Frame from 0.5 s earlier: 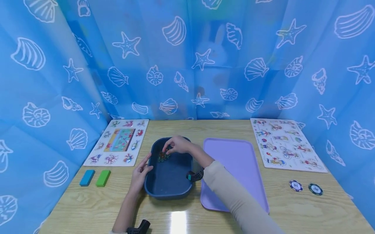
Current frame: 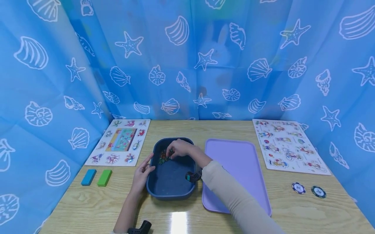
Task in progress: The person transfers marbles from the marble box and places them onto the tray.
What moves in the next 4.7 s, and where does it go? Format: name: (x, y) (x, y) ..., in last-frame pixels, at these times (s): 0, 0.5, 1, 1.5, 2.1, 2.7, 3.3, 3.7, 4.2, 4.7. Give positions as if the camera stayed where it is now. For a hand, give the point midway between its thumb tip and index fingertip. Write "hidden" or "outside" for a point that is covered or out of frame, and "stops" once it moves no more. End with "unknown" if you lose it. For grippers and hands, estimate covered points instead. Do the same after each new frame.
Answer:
green marble: hidden (167, 155) (203, 143) (218, 150) (251, 156) stops
right hand: (172, 156) (171, 153) (204, 142) (220, 149) (213, 139) (253, 153) (251, 152) (205, 142) (170, 153) (170, 158)

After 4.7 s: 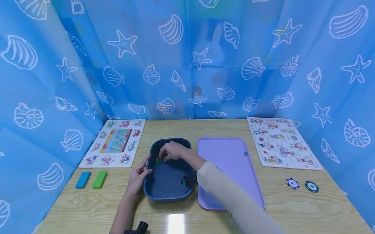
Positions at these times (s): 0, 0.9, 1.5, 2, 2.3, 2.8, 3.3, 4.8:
dark green marble: hidden (162, 158) (200, 143) (218, 152) (228, 152) (246, 152) stops
green marble: hidden hidden hidden hidden hidden hidden (162, 162) (220, 153)
right hand: (166, 158) (166, 157) (202, 142) (219, 148) (204, 143) (167, 145) (164, 158) (219, 150)

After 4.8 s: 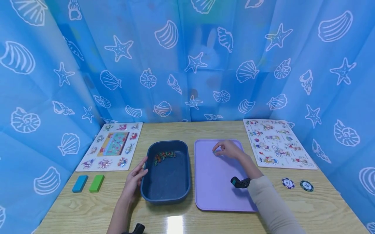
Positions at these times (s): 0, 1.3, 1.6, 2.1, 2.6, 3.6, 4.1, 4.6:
green marble: (214, 153) (236, 153) stops
red marble: hidden hidden hidden (160, 158) (194, 151) (222, 154) (237, 156) (237, 156)
right hand: (215, 151) (162, 155) (163, 158) (164, 157) (196, 149) (197, 145) (167, 150) (166, 156)

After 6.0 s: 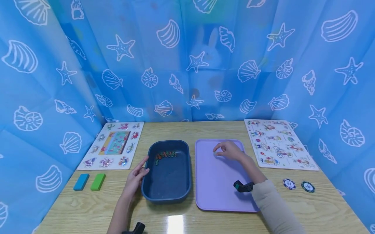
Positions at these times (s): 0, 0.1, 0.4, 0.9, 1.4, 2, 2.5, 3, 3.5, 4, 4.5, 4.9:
green marble: (214, 153) (219, 155) (222, 156) (232, 157) (232, 157) (232, 157) (232, 157) hidden hidden hidden hidden hidden
green marble: (156, 163) (156, 163) (156, 163) (156, 163) (156, 163) (159, 162) (193, 149) (220, 156) (223, 157) (227, 159) stops
right hand: (215, 151) (219, 153) (214, 150) (173, 149) (160, 158) (163, 159) (195, 147) (220, 154) (199, 145) (171, 147) (167, 149) (165, 154)

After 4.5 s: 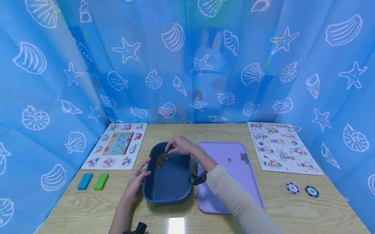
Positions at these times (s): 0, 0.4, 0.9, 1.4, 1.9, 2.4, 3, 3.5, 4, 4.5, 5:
green marble: hidden hidden (163, 162) (181, 148) (216, 154) (222, 158) (228, 156) (234, 154) (234, 154) (234, 154) hidden
green marble: hidden hidden hidden hidden hidden hidden hidden hidden hidden (165, 160) (188, 150)
right hand: (170, 151) (168, 155) (168, 159) (184, 147) (216, 153) (220, 154) (184, 146) (169, 156) (169, 158) (168, 158) (190, 148)

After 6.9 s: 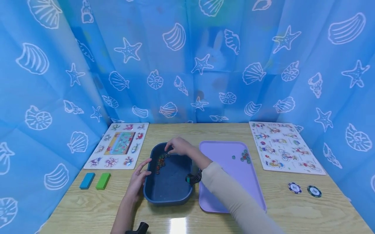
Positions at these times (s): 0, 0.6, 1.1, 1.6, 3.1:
green marble: hidden (169, 157) (171, 150) (211, 150) (231, 158)
right hand: (170, 150) (173, 155) (176, 148) (212, 149) (169, 150)

